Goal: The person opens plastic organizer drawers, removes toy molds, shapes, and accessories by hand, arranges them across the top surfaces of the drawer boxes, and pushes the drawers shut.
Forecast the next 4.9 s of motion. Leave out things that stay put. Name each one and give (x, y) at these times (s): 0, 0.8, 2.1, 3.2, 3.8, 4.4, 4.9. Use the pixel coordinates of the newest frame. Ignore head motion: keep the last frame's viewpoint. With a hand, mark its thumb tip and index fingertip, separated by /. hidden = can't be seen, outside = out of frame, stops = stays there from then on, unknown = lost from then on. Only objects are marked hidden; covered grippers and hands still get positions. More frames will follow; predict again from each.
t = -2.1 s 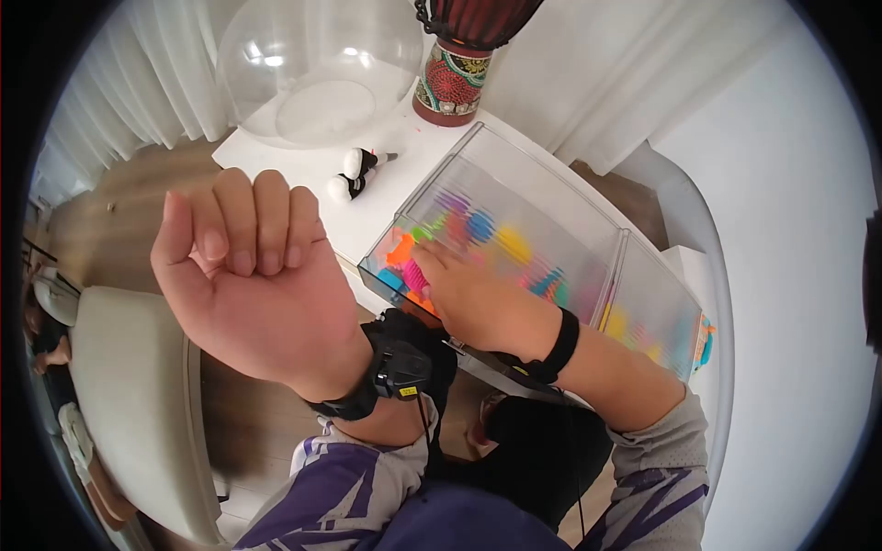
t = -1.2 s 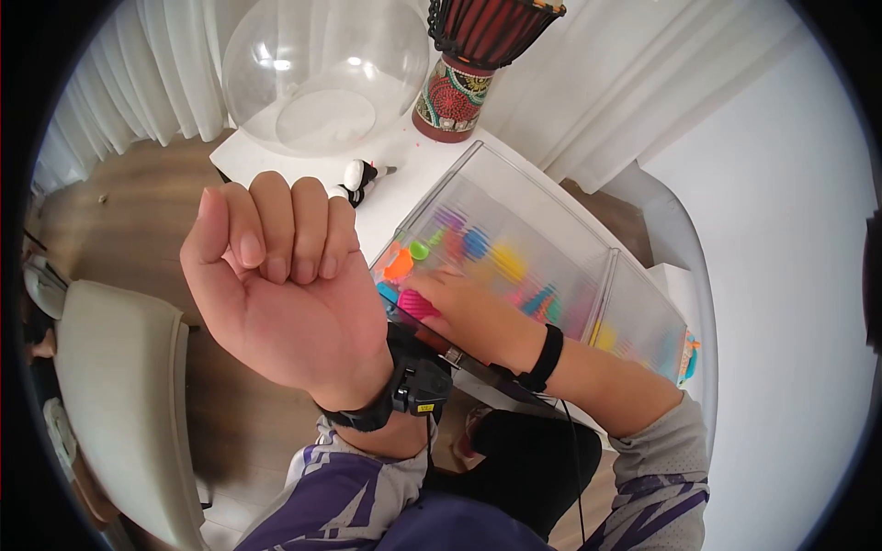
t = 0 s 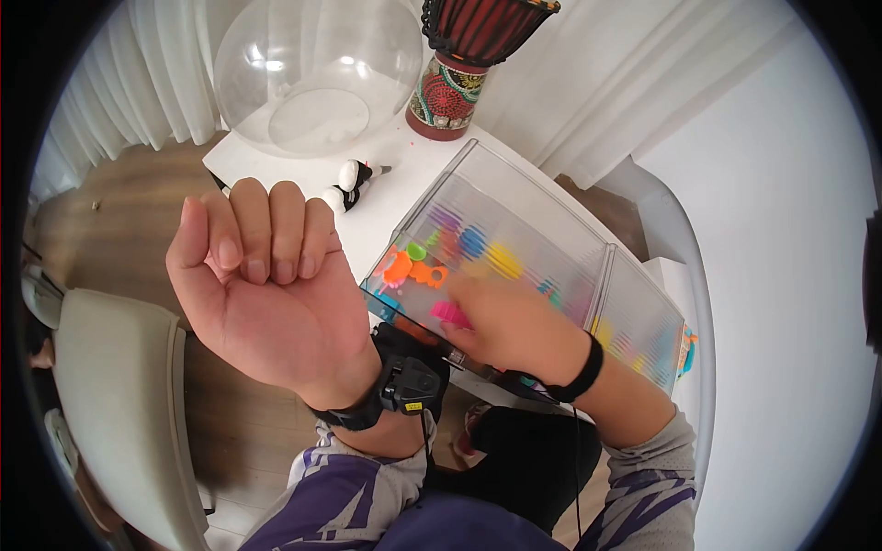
pink toy hairbrush: (449, 314) (507, 190) (479, 171) stops
small light pink toy accessory: hidden (464, 334) (474, 344) (525, 176) stops
left hand: (187, 201)/(225, 279) (190, 200)/(224, 273) (201, 206)/(219, 279) (198, 200)/(223, 270) (210, 203)/(217, 267) (223, 194)/(231, 256) (226, 195)/(235, 258)
right hand: (454, 320)/(466, 301) (488, 149)/(529, 149) (492, 354)/(461, 336) (532, 166)/(528, 159) (512, 353)/(497, 333) (515, 371)/(502, 354) (509, 373)/(497, 350)

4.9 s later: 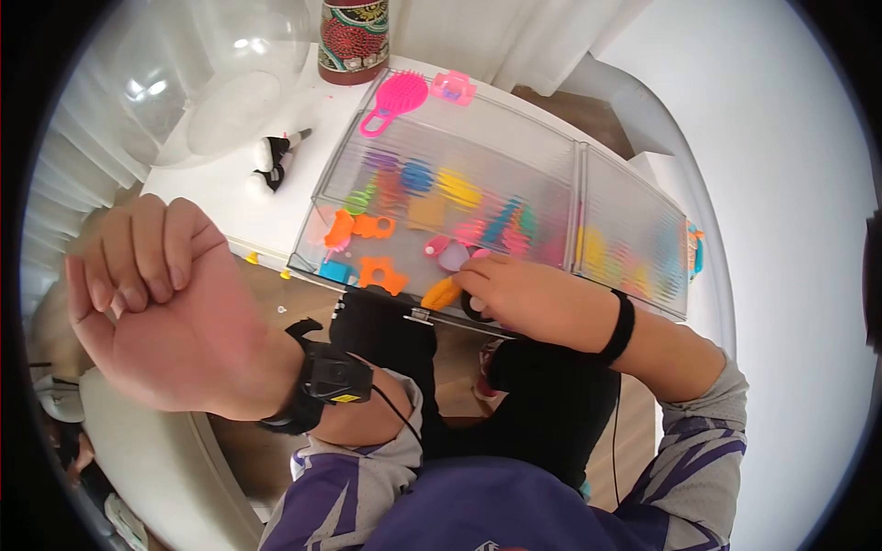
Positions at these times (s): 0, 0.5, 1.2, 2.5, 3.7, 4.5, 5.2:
clear plastic drawer: (420, 259) (420, 259) (420, 259) (427, 271) (438, 311) stops
black round toy: (474, 306) (474, 306) (474, 306) (474, 306) (474, 306) (474, 306) (524, 360)
left hand: (80, 260)/(111, 310) (80, 262)/(125, 327) (78, 276)/(124, 336) (357, 223)/(348, 173) (353, 236)/(374, 176) (490, 338)/(515, 309) (482, 364)/(516, 330)
right hand: (489, 316)/(469, 292) (457, 310)/(437, 295) (451, 310)/(426, 286) (452, 347)/(441, 335) (594, 250)/(596, 224) (543, 265)/(560, 240) (543, 264)/(558, 238)

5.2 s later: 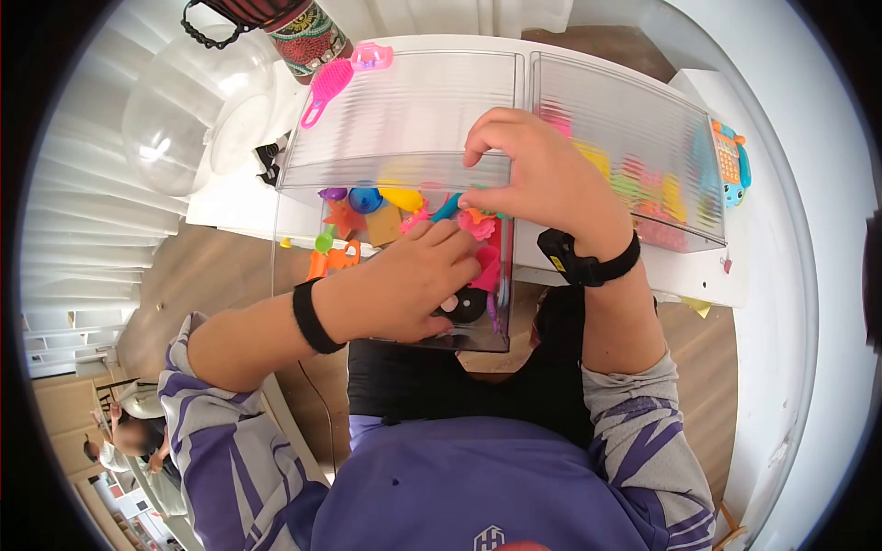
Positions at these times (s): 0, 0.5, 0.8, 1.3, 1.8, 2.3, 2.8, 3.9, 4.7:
black round toy: (464, 303) (466, 304) (467, 268) (435, 240) (428, 230) (414, 194) (414, 191) (414, 251) (414, 251)
purple and teal toy: (496, 306) (496, 306) (496, 306) (496, 306) (496, 306) (496, 306) (496, 306) (496, 306) (514, 323)
left hand: (445, 311)/(471, 272) (441, 315)/(481, 284) (452, 288)/(470, 243) (421, 197)/(464, 225) (404, 195)/(449, 210) (369, 173)/(425, 166) (370, 168)/(419, 157) (453, 325)/(473, 298) (458, 320)/(495, 297)
right hand: (475, 194)/(484, 162) (480, 194)/(487, 162) (477, 195)/(486, 160) (478, 196)/(484, 164) (456, 197)/(472, 166) (431, 224)/(419, 126) (427, 209)/(427, 164) (585, 324)/(569, 282) (598, 251)/(591, 212)

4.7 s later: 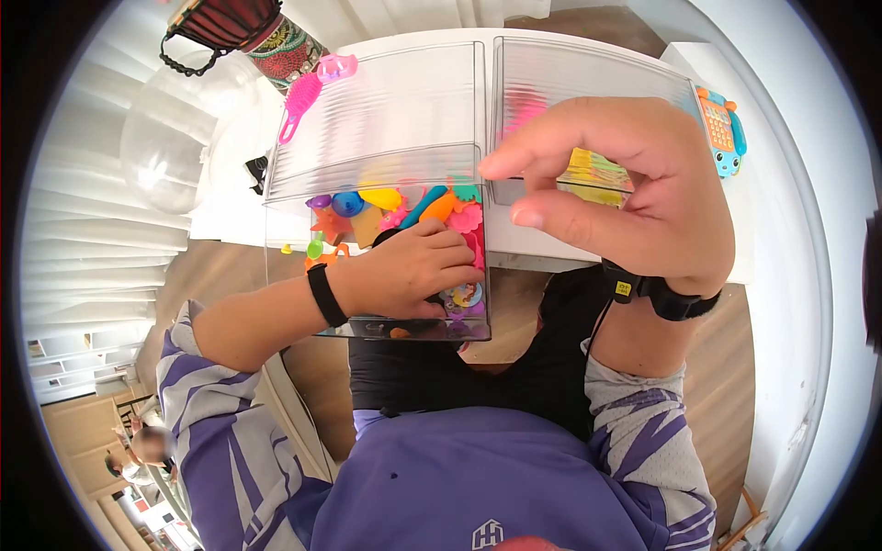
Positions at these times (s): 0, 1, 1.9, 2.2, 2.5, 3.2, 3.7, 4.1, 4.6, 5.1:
purple and teal toy: (455, 298) (462, 318) (461, 303) (387, 200) (253, 153) (210, 92) (232, 83) (217, 73) (239, 70) (203, 70)
left hand: (440, 309)/(472, 283) (436, 313)/(472, 300) (434, 304)/(475, 284) (404, 243)/(409, 174) (385, 217)/(332, 101) (353, 181)/(329, 98) (373, 187)/(357, 102) (370, 173)/(341, 88) (386, 190)/(352, 86) (376, 182)/(298, 59)
right hand: (527, 213)/(502, 169) (554, 202)/(535, 163) (548, 183)/(528, 150) (472, 164)/(442, 121) (416, 189)/(379, 131) (389, 125)/(388, 99) (396, 104)/(388, 89) (406, 99)/(398, 91) stops

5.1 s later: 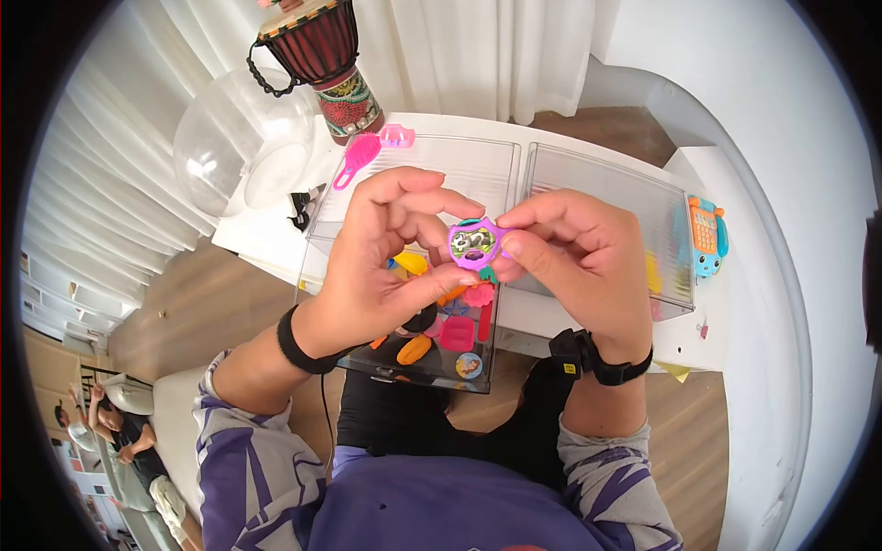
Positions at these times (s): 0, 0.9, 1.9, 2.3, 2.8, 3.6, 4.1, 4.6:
purple and teal toy: (475, 244) (480, 239) (474, 221) (470, 225) (472, 226) (472, 229) (443, 259) (401, 281)
left hand: (464, 280)/(439, 180) (465, 273)/(421, 201) (414, 235)/(457, 170) (409, 246)/(463, 172) (409, 250)/(463, 169) (409, 254)/(457, 177) (411, 247)/(425, 233) (349, 316)/(357, 293)
right hand: (508, 236)/(499, 224) (511, 237)/(504, 222) (453, 262)/(500, 254) (452, 268)/(498, 258) (454, 269)/(498, 256) (459, 268)/(499, 256) (459, 272)/(479, 240) (478, 269)/(484, 243)

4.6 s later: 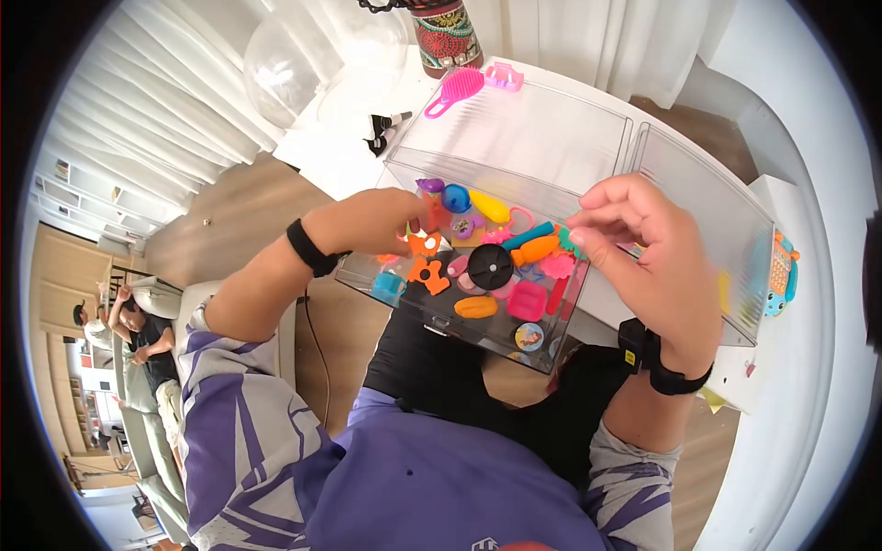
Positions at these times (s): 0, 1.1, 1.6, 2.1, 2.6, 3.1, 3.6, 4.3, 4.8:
orange bear-shaped piece: (429, 275) (455, 268) (531, 235) (600, 189) (601, 170) (594, 140) (592, 127) (568, 115) (566, 113)
small orange animal-shaped piece: (423, 244) (448, 257) (518, 222) (524, 146) (555, 133) (553, 108) (554, 101) (549, 97) hidden
left hand: (407, 253)/(421, 230) (421, 269)/(458, 245) (497, 253)/(513, 212) (517, 160)/(518, 138) (528, 149)/(545, 129) (530, 155)/(548, 119) (531, 161)/(547, 119) (550, 166)/(571, 129) (545, 115)/(568, 101)
right hand: (580, 232)/(593, 204) (590, 266)/(595, 234) (531, 235)/(538, 216) (593, 186)/(600, 173) (587, 192)/(593, 168) (563, 189)/(593, 158) (562, 190)/(588, 164) (618, 171)/(629, 171) (616, 172)/(627, 173)

